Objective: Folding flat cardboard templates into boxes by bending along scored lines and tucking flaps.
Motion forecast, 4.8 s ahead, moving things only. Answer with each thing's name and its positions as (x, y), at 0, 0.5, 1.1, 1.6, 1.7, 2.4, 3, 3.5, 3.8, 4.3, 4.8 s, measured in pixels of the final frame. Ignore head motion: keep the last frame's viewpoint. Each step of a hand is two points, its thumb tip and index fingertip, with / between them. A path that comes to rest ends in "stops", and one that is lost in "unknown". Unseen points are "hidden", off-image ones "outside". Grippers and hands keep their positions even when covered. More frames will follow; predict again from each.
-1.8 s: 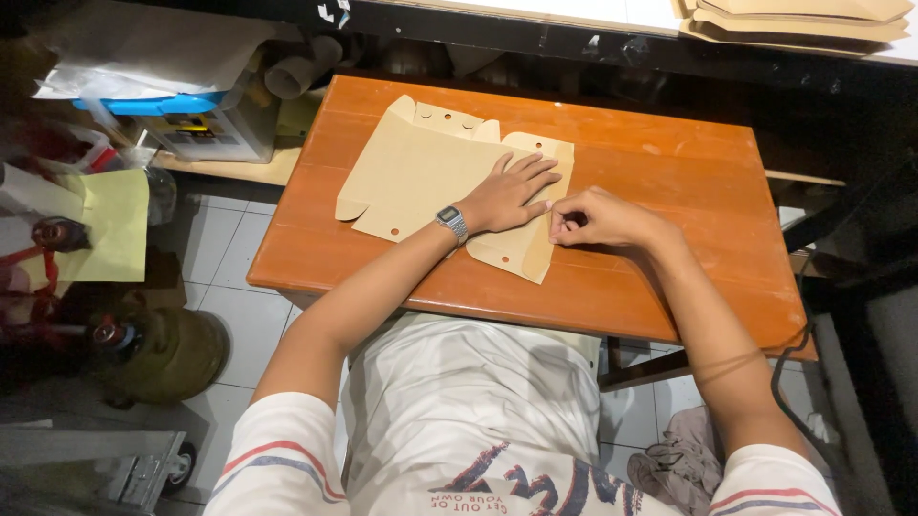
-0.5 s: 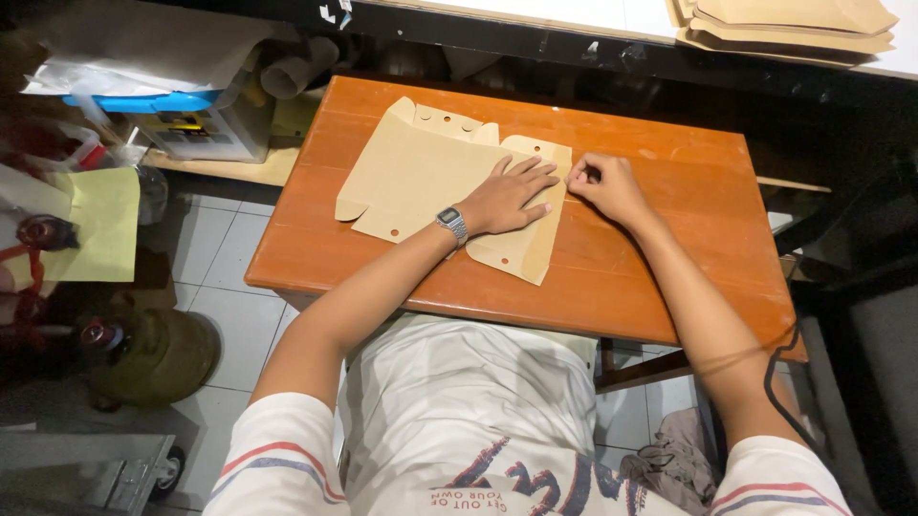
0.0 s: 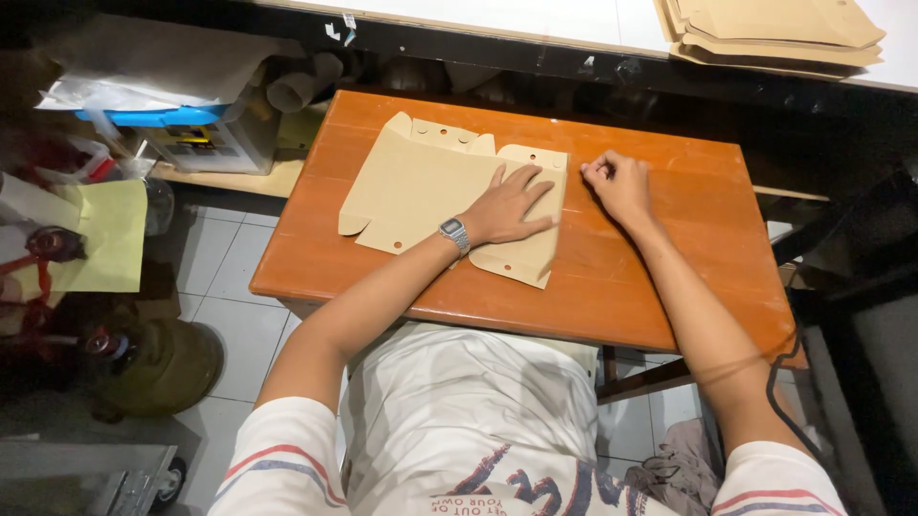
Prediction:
brown cardboard box template: (453, 198) (518, 239) (505, 250) (461, 232) (458, 227) (461, 223) (460, 223) (459, 224) (459, 223) (495, 239) (508, 248)
left hand: (556, 219)/(554, 185) (548, 263)/(541, 266) (499, 263)/(516, 225) (542, 201)/(525, 183) (546, 194)/(534, 174) (543, 185)/(556, 184) (540, 186)/(556, 183) (540, 187)/(556, 183) (541, 185)/(556, 180) (524, 211)/(503, 168) (535, 227)/(539, 157)
right hand: (585, 170)/(591, 172) (628, 143)/(632, 149) (620, 150)/(624, 155) (600, 172)/(601, 191) (595, 174)/(598, 197) (575, 184)/(572, 179) (578, 175)/(580, 173) (573, 184)/(576, 177) (571, 187)/(576, 177) (585, 172)/(595, 186) (543, 197)/(541, 204)

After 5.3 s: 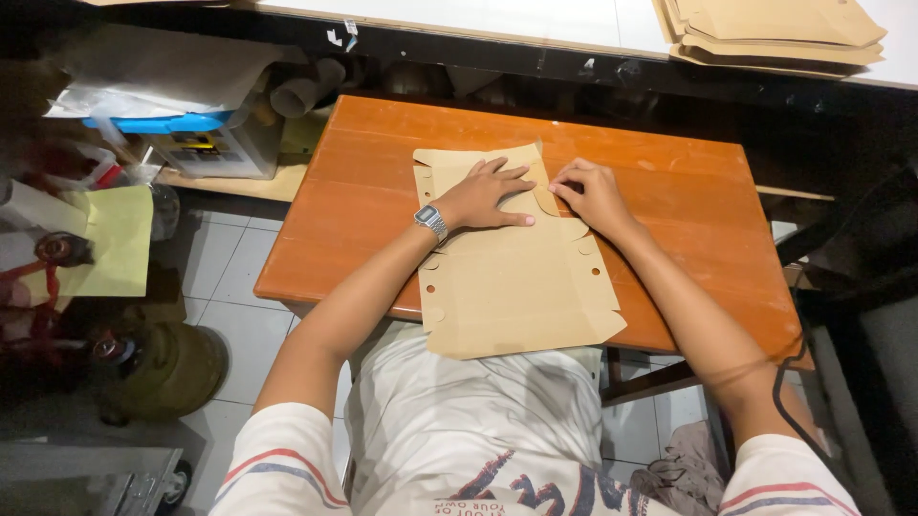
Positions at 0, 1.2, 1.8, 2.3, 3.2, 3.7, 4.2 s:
brown cardboard box template: (508, 252) (508, 251) (506, 251) (506, 250) (503, 226) stops
left hand: (538, 224)/(534, 186) (537, 225)/(535, 189) (537, 225)/(536, 188) (538, 224)/(536, 188) (526, 203)/(522, 194) stops
right hand: (552, 190)/(551, 187) (546, 164)/(547, 162) (555, 194)/(554, 192) (558, 212)/(558, 210) (573, 193)/(579, 198) (552, 215)/(547, 214) (556, 204)/(556, 202)

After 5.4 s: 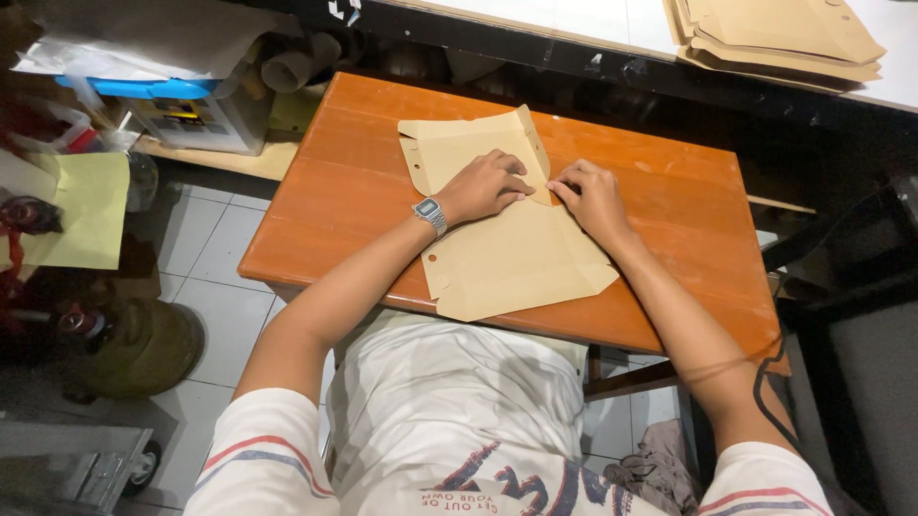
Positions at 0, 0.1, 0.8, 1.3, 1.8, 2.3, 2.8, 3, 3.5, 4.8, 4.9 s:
brown cardboard box template: (499, 215) (499, 215) (498, 214) (484, 195) (485, 195) (476, 194) stops
left hand: (521, 199)/(527, 196) (520, 199)/(527, 195) (520, 198)/(525, 194) (516, 195)/(499, 181) (525, 178)/(497, 190) (519, 208)/(519, 191) stops
right hand: (551, 187)/(554, 186) (550, 186)/(553, 186) (552, 205)/(554, 197) (577, 184)/(588, 192) (557, 191)/(549, 205) (554, 223)/(544, 223) (545, 211)/(545, 206) (542, 203)/(543, 200) (540, 194)/(542, 191) (549, 245)/(551, 238) (550, 248)/(550, 239)

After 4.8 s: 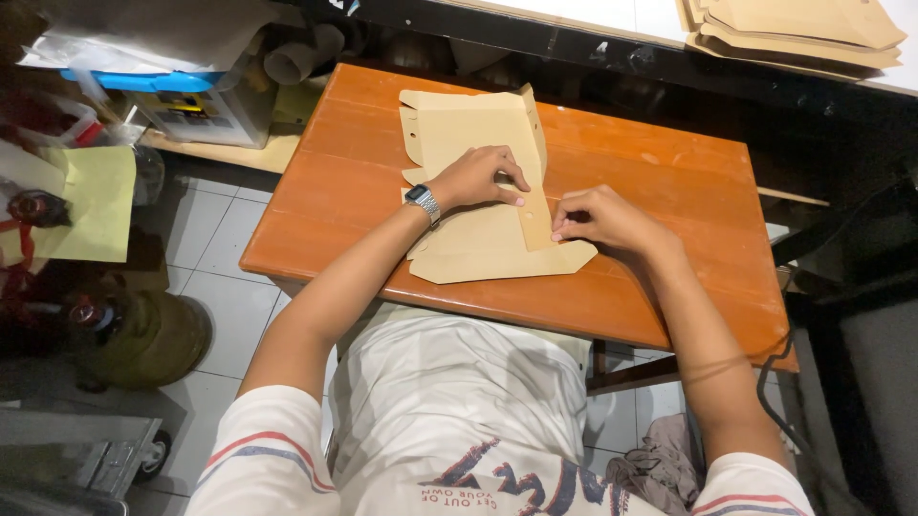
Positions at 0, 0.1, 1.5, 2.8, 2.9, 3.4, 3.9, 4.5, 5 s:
brown cardboard box template: (478, 188) (477, 188) (464, 165) (463, 166) (462, 166) (463, 165) (474, 161) (505, 251) (510, 275)
left hand: (522, 205)/(523, 192) (523, 206)/(523, 192) (542, 222)/(504, 205) (540, 221)/(504, 206) (540, 221)/(505, 206) (540, 220)/(504, 205) (486, 222)/(508, 193) (482, 213)/(505, 189) (524, 234)/(541, 191)
right hand: (554, 241)/(557, 234) (556, 243)/(557, 235) (564, 223)/(560, 219) (557, 219)/(559, 216) (559, 224)/(560, 220) (564, 229)/(567, 225) (602, 182)/(610, 185) (626, 154)/(638, 178) (594, 166)/(594, 176)

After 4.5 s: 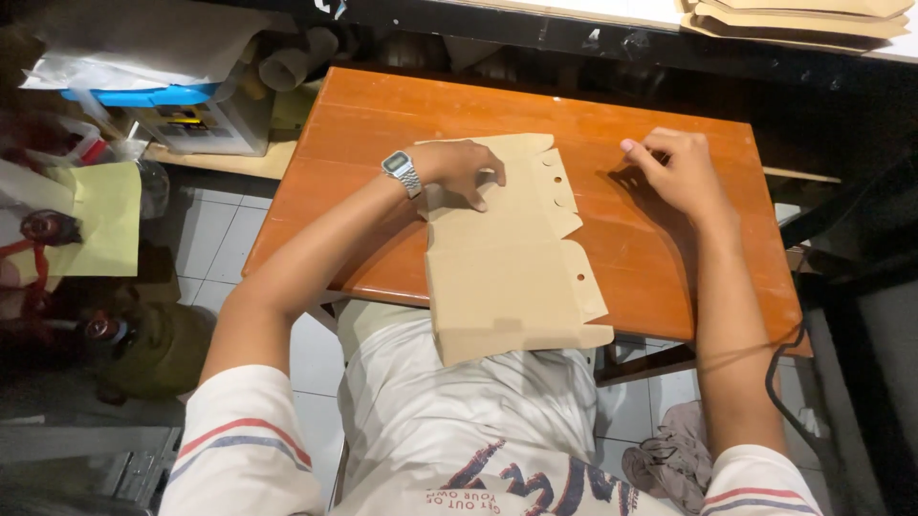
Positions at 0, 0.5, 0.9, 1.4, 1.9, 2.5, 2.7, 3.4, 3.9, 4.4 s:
brown cardboard box template: (505, 247) (510, 271) (513, 270) (513, 270) (512, 270) (507, 270) (506, 270) (522, 237) (526, 231) (521, 239)
left hand: (479, 210)/(502, 185) (522, 229)/(538, 184) (524, 229)/(550, 188) (522, 230)/(549, 187) (520, 229)/(547, 188) (521, 234)/(546, 191) (520, 233)/(548, 191) (521, 201)/(538, 166) (529, 219)/(540, 137) (539, 225)/(544, 186)
right hand: (622, 142)/(636, 166) (590, 156)/(591, 166) (565, 180)/(559, 174) (572, 167)/(572, 164) (573, 161)/(573, 159) (571, 175)/(571, 165) (572, 177)/(571, 168) (595, 155)/(604, 156) (586, 149)/(575, 159) (563, 199)/(562, 190)

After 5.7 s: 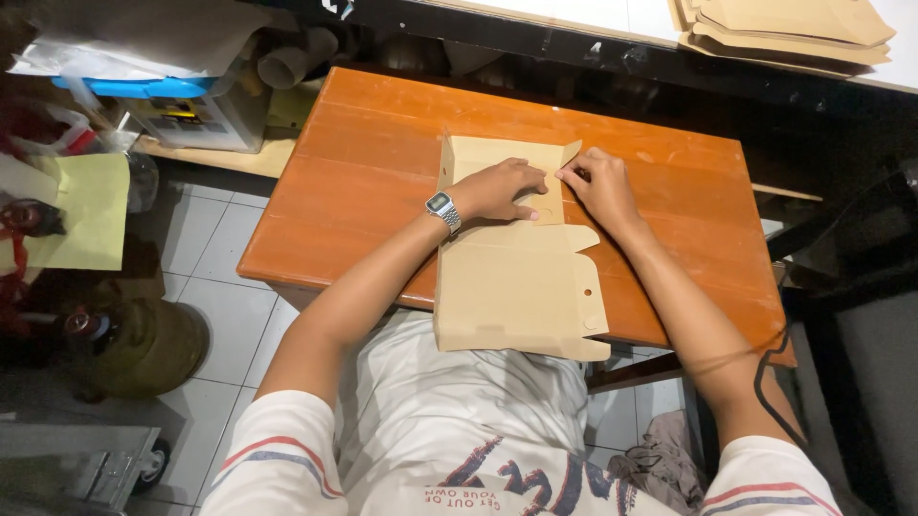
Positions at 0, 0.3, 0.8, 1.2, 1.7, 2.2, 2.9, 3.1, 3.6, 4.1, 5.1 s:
brown cardboard box template: (515, 245) (514, 246) (514, 244) (513, 244) (512, 243) (511, 215) (512, 217) (511, 217) (512, 217) (512, 216) (507, 211)
left hand: (533, 220)/(540, 194) (534, 219)/(541, 193) (534, 219)/(540, 194) (533, 219)/(539, 194) (535, 219)/(540, 195) (529, 202)/(529, 172) (539, 212)/(533, 179) (534, 214)/(543, 208) (532, 215)/(542, 209) (532, 215)/(542, 207) (530, 218)/(537, 200)
right hand: (560, 177)/(565, 174) (562, 192)/(567, 190) (563, 213)/(567, 209) (564, 220)/(568, 212) (568, 221)/(568, 211) (581, 190)/(596, 198) (564, 211)/(559, 207) (562, 210)/(563, 206) (558, 194)/(563, 192) (559, 199)/(562, 195) (568, 208)/(574, 205)

